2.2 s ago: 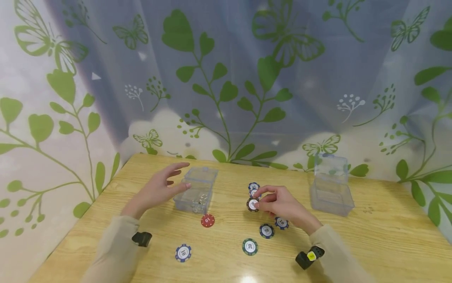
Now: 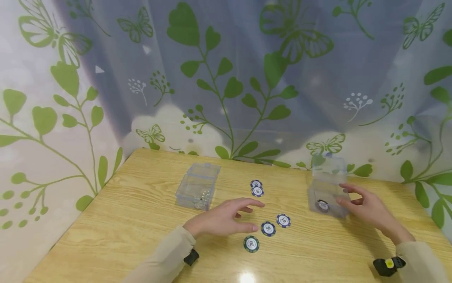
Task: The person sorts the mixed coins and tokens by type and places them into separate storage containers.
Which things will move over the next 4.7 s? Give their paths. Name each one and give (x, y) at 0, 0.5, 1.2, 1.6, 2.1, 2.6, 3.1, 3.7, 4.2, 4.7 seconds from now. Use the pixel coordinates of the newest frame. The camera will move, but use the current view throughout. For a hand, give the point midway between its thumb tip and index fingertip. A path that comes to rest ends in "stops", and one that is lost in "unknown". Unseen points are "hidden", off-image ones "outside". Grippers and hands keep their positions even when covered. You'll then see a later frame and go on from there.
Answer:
black poker chip: (323, 206) (309, 215) stops
green poker chip: (251, 244) (251, 244) (253, 241) (253, 238) (255, 234) (256, 227) (266, 217) (289, 194) (306, 195) (318, 198)
clear plastic box with hinged lid: (328, 191) (317, 200) stops
left hand: (260, 212) (257, 223) (253, 237) (252, 235) (253, 226) (253, 222) (263, 212) (283, 190) (300, 192) (312, 194)
right hand: (332, 189) (323, 201) (327, 201) stops

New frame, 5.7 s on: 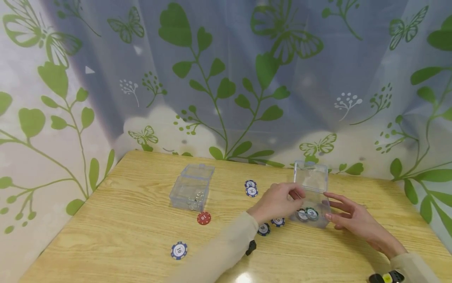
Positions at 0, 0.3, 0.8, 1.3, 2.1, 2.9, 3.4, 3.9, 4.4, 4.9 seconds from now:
blue and white poker chip: (179, 251) (179, 251) (180, 252) (191, 240) (215, 235) (236, 221) (236, 219) (243, 218) (244, 219) (246, 214)
red poker chip: (204, 219) (204, 219) (204, 219) (204, 219) (227, 221) (246, 208) stops
left hand: (299, 198) (269, 218) (194, 245) (197, 235) (223, 228) (238, 219) (237, 219) (243, 213) (243, 212) (246, 208)

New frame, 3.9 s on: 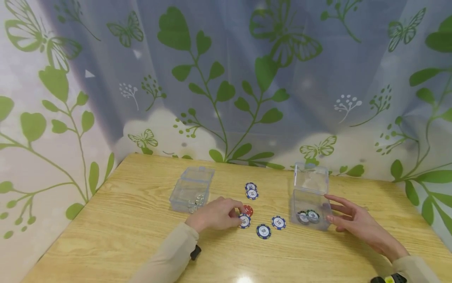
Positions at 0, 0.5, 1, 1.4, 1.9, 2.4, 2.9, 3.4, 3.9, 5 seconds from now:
blue and white poker chip: (244, 221) (244, 221) (247, 216) (252, 207) (270, 205) (288, 203) (299, 201) (308, 202) (308, 202) (300, 218)
left hand: (243, 216) (243, 215) (247, 211) (251, 202) (266, 199) (283, 197) (292, 196) (302, 195) (303, 195) (299, 195)

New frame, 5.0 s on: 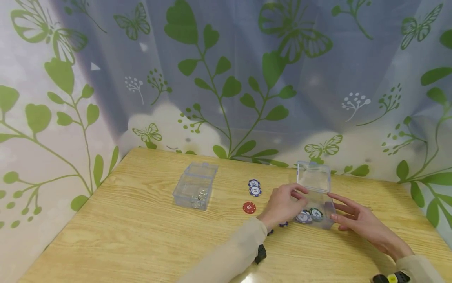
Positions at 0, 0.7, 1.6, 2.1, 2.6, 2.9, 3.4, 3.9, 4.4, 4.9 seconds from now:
dark blue poker chip: hidden (267, 229) (266, 231) (265, 230) (267, 226) (268, 222) (276, 205) (292, 199) (308, 196) (312, 201)
left hand: (303, 194) (269, 219) (264, 229) (264, 228) (265, 221) (267, 215) (273, 200) (288, 193) (303, 191) (307, 194)

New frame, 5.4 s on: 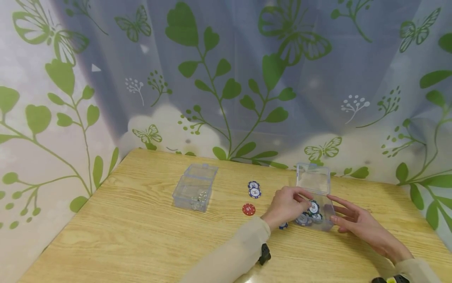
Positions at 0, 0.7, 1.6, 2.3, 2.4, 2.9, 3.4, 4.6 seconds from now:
dark blue poker chip: (313, 207) (302, 217) stops
blue and white poker chip: (283, 226) (283, 226) (278, 222) (275, 219) (276, 218) (277, 214) (277, 205) (283, 200)
left hand: (308, 199) (300, 196) (276, 220) (275, 216) (275, 215) (275, 208) (272, 201) (277, 194)

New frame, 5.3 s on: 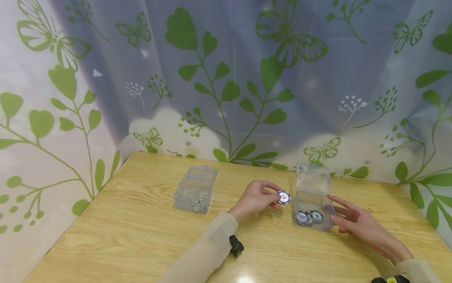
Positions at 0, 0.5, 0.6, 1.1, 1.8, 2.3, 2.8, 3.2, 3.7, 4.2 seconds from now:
blue and white poker chip: (283, 197) (292, 200) (294, 200) (302, 198) (310, 200) (315, 205) (315, 206) (315, 208) (315, 216) (315, 216)
left hand: (279, 192) (287, 193) (289, 193) (296, 192) (304, 194) (309, 198) (309, 198) (308, 198) (310, 199) (304, 197)

